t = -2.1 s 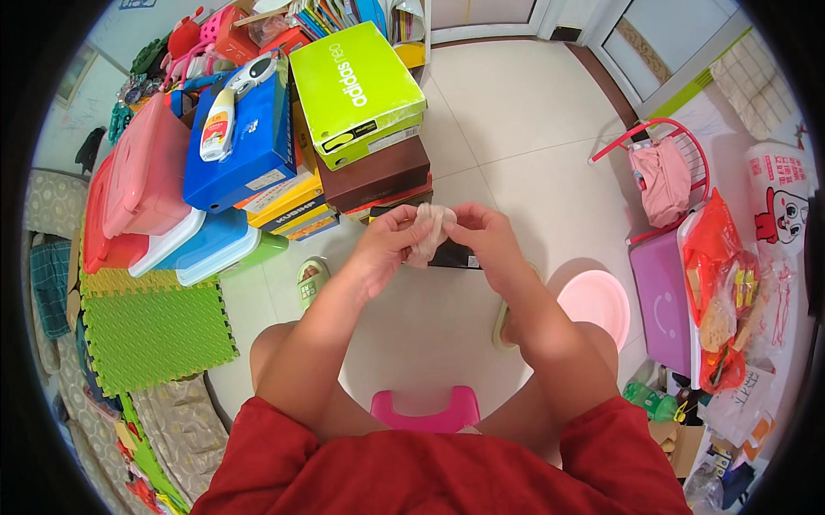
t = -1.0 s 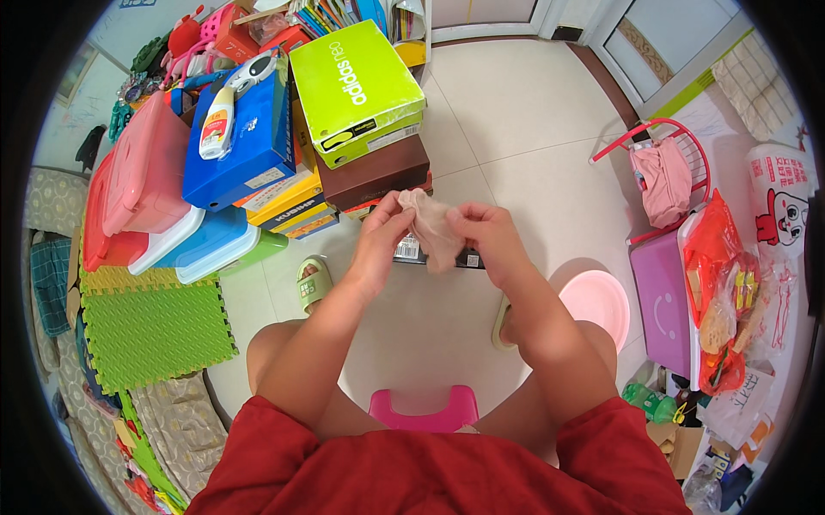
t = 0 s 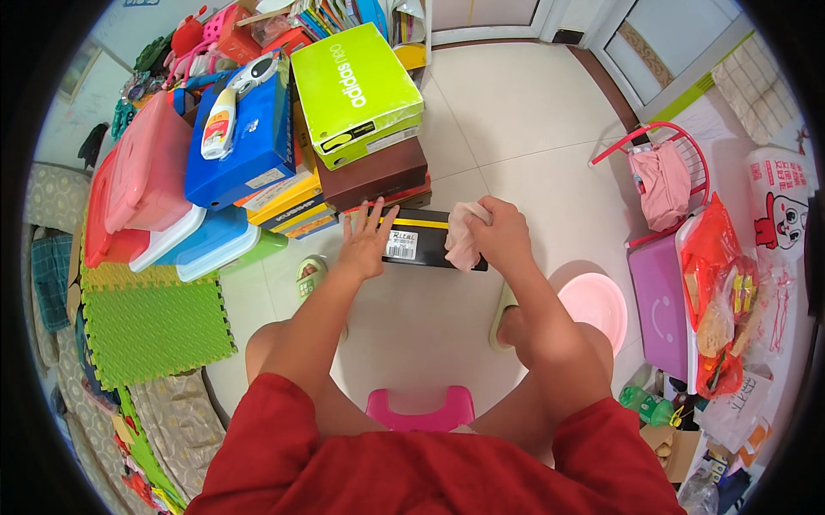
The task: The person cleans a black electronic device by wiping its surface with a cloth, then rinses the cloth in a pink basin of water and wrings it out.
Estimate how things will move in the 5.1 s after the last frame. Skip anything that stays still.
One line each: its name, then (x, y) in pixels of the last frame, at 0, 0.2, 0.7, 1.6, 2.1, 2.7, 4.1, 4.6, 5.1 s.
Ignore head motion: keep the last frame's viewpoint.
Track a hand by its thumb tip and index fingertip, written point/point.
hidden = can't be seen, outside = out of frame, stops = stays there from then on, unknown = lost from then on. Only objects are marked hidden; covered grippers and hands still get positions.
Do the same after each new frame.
off-white wiping cloth: (464, 234) (467, 234) (478, 287) (527, 388) (547, 436) (580, 323) (560, 474) (535, 461) (543, 438)
black shoebox with yellow print: (423, 241) (427, 239) (451, 416) outside (408, 496) (414, 462) outside (390, 485) (395, 442)
left hand: (377, 267)/(390, 210) (372, 257)/(395, 202) (431, 319)/(436, 192) (413, 427)/(343, 311) (297, 414)/(296, 332) (304, 382)/(299, 347) outside/(278, 483) (328, 496)/(298, 469) (338, 502)/(304, 441)
right hand: (467, 219)/(475, 213) (467, 225)/(472, 220) (450, 318)/(473, 218) (473, 421)/(444, 285) (566, 439)/(582, 362) (589, 314)/(616, 256) (547, 478)/(546, 461) (528, 465)/(526, 451) (547, 433)/(549, 418)

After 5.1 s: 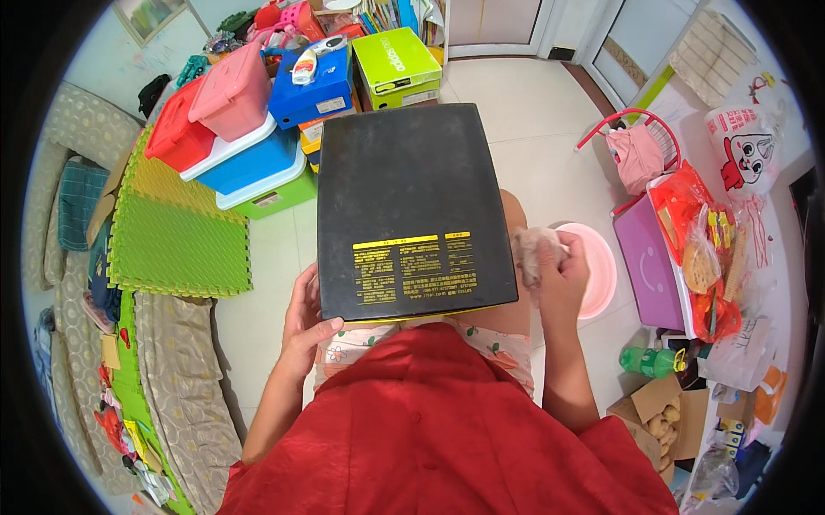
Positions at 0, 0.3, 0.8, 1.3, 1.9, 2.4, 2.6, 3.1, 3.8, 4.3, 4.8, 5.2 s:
off-white wiping cloth: (535, 254) (518, 252) (531, 250) (541, 213) (529, 220) (478, 217) (474, 222) (490, 206) (485, 205) (482, 209) (480, 217) (463, 252)
black shoebox with yellow print: (412, 215) (416, 206) (423, 194) (420, 187) (428, 190) stops
left hand: (340, 323)/(324, 263) (331, 298)/(326, 244) (362, 296)/(360, 258) (400, 289)/(426, 260) (407, 295)/(437, 271) (421, 283)/(442, 264) (422, 284)/(442, 268) (424, 280)/(443, 267) (420, 280)/(438, 267) (421, 282)/(440, 269) (424, 279)/(441, 268) (427, 277)/(437, 266)
right hand: (536, 240)/(536, 234) (520, 262)/(528, 239) (535, 237)/(535, 226) (538, 202)/(540, 199) (520, 225)/(531, 219) (485, 256)/(478, 220) (480, 258)/(472, 224) (491, 240)/(489, 210) (491, 227)/(489, 209) (486, 223)/(486, 203) (490, 239)/(483, 219) (477, 272)/(465, 251)

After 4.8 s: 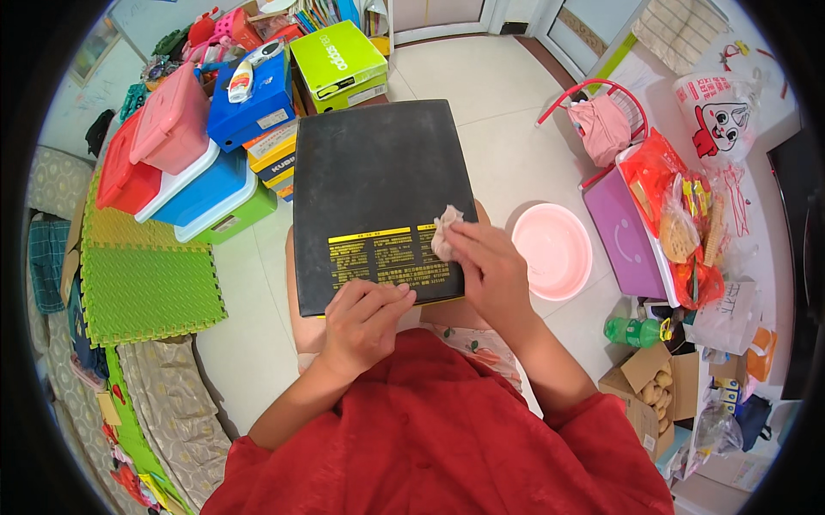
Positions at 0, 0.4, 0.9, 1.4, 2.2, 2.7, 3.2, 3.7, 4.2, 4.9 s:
off-white wiping cloth: (446, 233) (432, 274) (416, 271) (435, 260) (386, 277) (412, 259) (430, 243) (434, 234) (417, 231) (400, 230)
left hand: (395, 305)/(411, 294) (398, 303)/(406, 292) (375, 305)/(375, 298) (377, 304)/(377, 299) (371, 306)/(368, 301) (380, 306)/(381, 291) (385, 305)/(383, 289) (391, 302)/(389, 288) stops
right hand: (460, 255)/(449, 236) (449, 292)/(434, 274) (430, 293)/(415, 276) (450, 285)/(432, 267) (409, 305)/(387, 288) (422, 286)/(412, 268) (446, 271)/(427, 243) (447, 269)/(432, 237) (435, 264)/(417, 234) (413, 262)/(398, 231)

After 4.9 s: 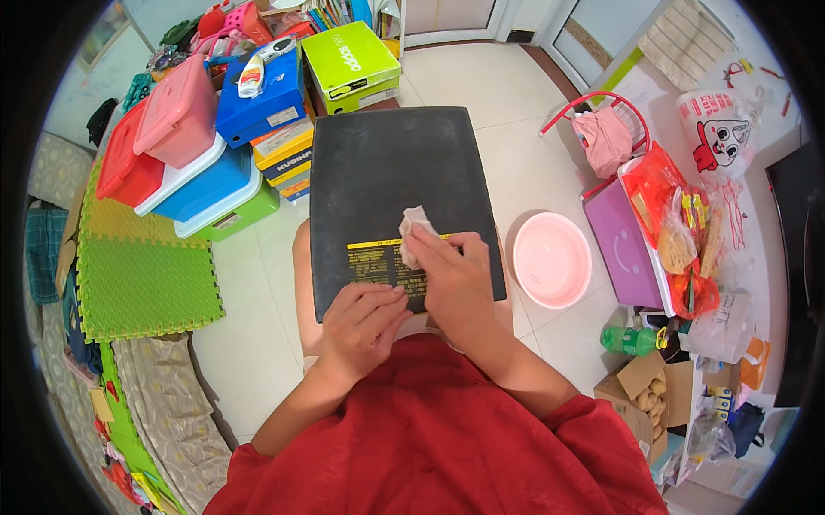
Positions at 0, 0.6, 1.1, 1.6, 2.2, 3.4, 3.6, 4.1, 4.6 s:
off-white wiping cloth: (415, 236) (486, 238) (424, 281) (412, 263) (383, 278) (405, 230) (404, 225) (399, 256) (380, 290)
black shoebox with yellow print: (402, 210) (402, 216) (393, 222) (402, 214) (402, 214) (402, 214) (402, 214) (402, 214) (376, 226)
left hand: (402, 312)/(405, 299) (401, 312)/(402, 300) (397, 307)/(379, 281) (386, 247)/(377, 251) (355, 304)/(346, 265) (369, 222)/(366, 226) (357, 197)/(358, 201) (381, 244)/(374, 220) (363, 321)/(305, 257)
right hand: (426, 268)/(413, 237) (492, 265)/(483, 236) (432, 267)/(412, 252) (422, 262)/(407, 230) (409, 252)/(408, 251) (463, 244)/(438, 174) (449, 256)/(429, 180) (413, 275)/(402, 237) (398, 296)/(379, 276)

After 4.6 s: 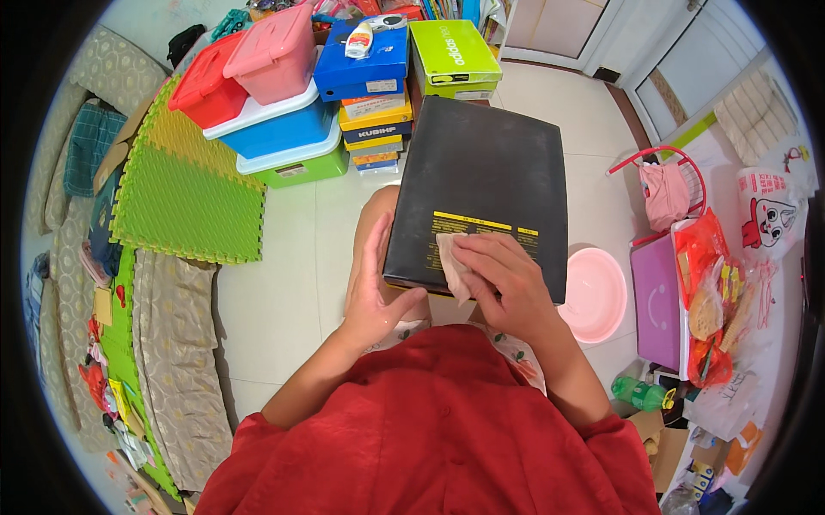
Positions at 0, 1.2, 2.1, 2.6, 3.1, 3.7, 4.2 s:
off-white wiping cloth: (454, 265) (431, 276) (397, 262) (383, 265) (375, 271) (383, 262) (396, 273)
black shoebox with yellow print: (481, 200) (470, 198) (472, 213) (451, 200) (457, 202) (461, 203) (467, 206)
left hand: (422, 292)/(386, 215) (418, 295)/(372, 194) (387, 299)/(381, 235) (389, 305)/(373, 232) (385, 297)/(374, 235) (382, 300)/(372, 229) (382, 295)/(372, 227)
right hand: (468, 276)/(458, 251) (456, 302)/(430, 285) (417, 289)/(394, 265) (402, 290)/(380, 255) (398, 300)/(377, 261) (411, 296)/(387, 259) (426, 308)/(399, 274)

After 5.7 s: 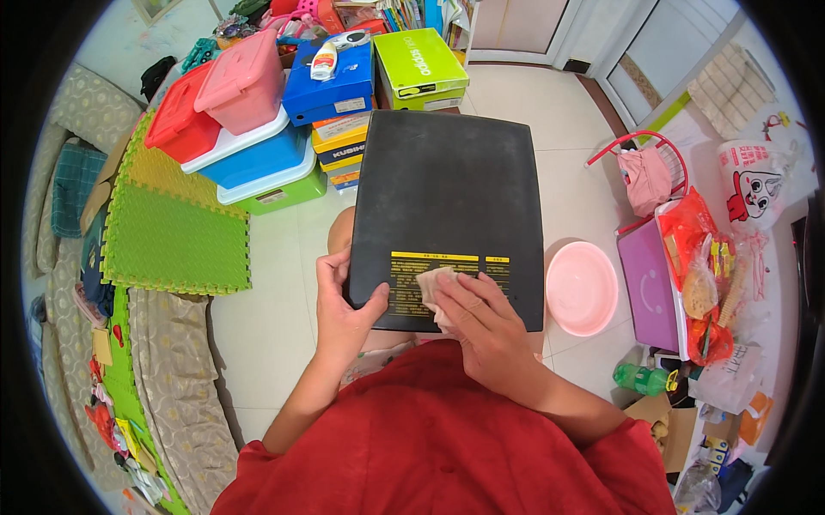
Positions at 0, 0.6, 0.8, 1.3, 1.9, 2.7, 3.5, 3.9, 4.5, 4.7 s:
off-white wiping cloth: (437, 291) (401, 256) (436, 254) (410, 248) (363, 246) (368, 222) (386, 244) (394, 231) (412, 244) (415, 231)
left hand: (384, 285)/(353, 255) (386, 290)/(358, 256) (383, 295)/(351, 236) (373, 304)/(351, 235) (381, 312)/(356, 241) (385, 301)/(356, 227) (376, 274)/(358, 219) unknown
right hand: (459, 323)/(443, 291) (424, 293)/(404, 256) (453, 287)/(433, 249) (427, 288)/(405, 250) (386, 284)/(360, 246) (386, 263)/(367, 226) (409, 281)/(384, 240) (413, 268)/(392, 230) (429, 280)/(410, 240) (434, 265)/(417, 228)

